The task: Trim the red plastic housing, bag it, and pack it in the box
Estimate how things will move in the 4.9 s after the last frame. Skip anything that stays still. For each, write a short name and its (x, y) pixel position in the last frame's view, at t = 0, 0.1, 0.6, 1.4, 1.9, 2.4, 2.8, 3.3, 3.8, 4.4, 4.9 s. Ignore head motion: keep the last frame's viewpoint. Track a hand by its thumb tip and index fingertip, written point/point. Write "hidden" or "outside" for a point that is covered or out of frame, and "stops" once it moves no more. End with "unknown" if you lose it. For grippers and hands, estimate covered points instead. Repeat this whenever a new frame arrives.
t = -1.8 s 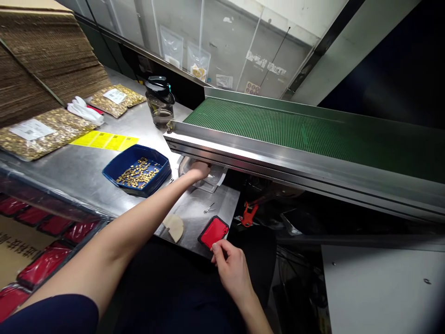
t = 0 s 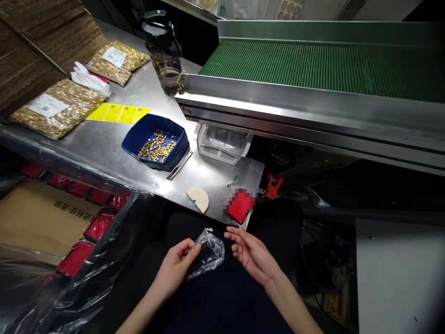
red and black plastic housing: (240, 206) (240, 206) (266, 220) (268, 236) (260, 226) (272, 220) (253, 228) (253, 236) (249, 230) (258, 245) (254, 238)
small clear plastic bag: (207, 252) (209, 249) (230, 236) (257, 214) (254, 214) (267, 214) (248, 229) (248, 238) (246, 231) (251, 245) (249, 240)
left hand: (202, 244)/(194, 259) (203, 240)/(196, 255) (221, 224)/(216, 239) (247, 225)/(253, 225) (262, 243)/(270, 240) (265, 246)/(269, 249) (246, 218)/(246, 225) (246, 230)/(246, 233) (227, 229)/(236, 222) (234, 241)/(246, 240) (250, 247)/(250, 240)
right hand: (239, 227)/(230, 230) (237, 217)/(228, 221) (266, 238)/(265, 230) (273, 247)/(266, 242) (260, 242)/(257, 241) (272, 235)/(268, 228) (254, 246)/(251, 246) (252, 252)/(255, 246) (266, 231)/(261, 222) (265, 236)/(256, 234) (247, 249)/(241, 246)

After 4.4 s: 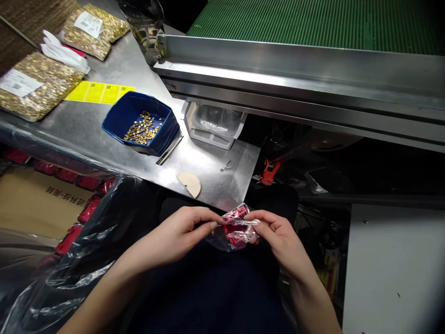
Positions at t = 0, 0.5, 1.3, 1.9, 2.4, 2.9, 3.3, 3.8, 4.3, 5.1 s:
red and black plastic housing: (240, 229) (236, 222) (212, 247) (216, 249) (214, 251) (223, 235) (214, 242) (225, 238) (216, 240) (215, 228)
small clear plastic bag: (236, 229) (234, 225) (218, 237) (218, 245) (214, 249) (225, 233) (216, 243) (225, 238) (218, 237) (215, 226)
left hand: (218, 225)/(231, 225) (233, 232)/(235, 224) (210, 223)/(229, 225) (236, 245)/(231, 230) (228, 223)/(225, 227) (230, 257)/(235, 208) (206, 218)/(213, 207) (210, 280)/(222, 211) (206, 209)/(233, 225) (214, 227)/(205, 211)
right hand: (251, 220)/(242, 219) (233, 233)/(226, 230) (241, 231)/(240, 197) (229, 232)/(238, 237) (232, 236)/(218, 228) (230, 241)/(235, 244) (220, 272)/(221, 269) (222, 225)/(227, 229) (226, 239)/(225, 241) (225, 260)/(217, 238)

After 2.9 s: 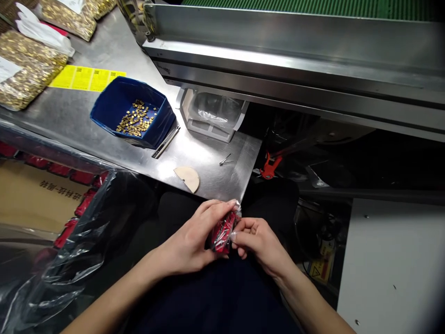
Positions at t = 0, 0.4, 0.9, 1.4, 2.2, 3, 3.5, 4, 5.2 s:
red and black plastic housing: (222, 232) (213, 239) (224, 236) (215, 238) (214, 224) (192, 248) (149, 273) (4, 218) (52, 207)
small clear plastic bag: (224, 230) (215, 240) (224, 236) (217, 235) (214, 222) (192, 248) (149, 273) (4, 218) (52, 207)
left hand: (229, 255)/(235, 205) (204, 214)/(212, 202) (208, 284)/(221, 210) (204, 205)/(232, 222) (212, 224)/(204, 207) (170, 277)/(183, 256) (144, 297)/(147, 282) (21, 196)/(16, 200) (51, 193)/(46, 193)
right hand: (230, 238)/(234, 241) (219, 269)/(220, 265) (221, 221)/(226, 226) (225, 238)/(225, 240) (224, 257)/(216, 235) (196, 251)/(199, 211) unknown

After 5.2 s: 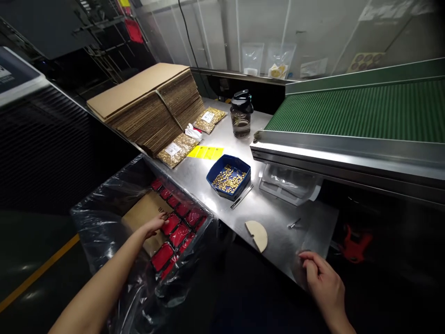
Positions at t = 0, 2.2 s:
left hand: (173, 214)/(171, 213) (343, 277)/(333, 276)

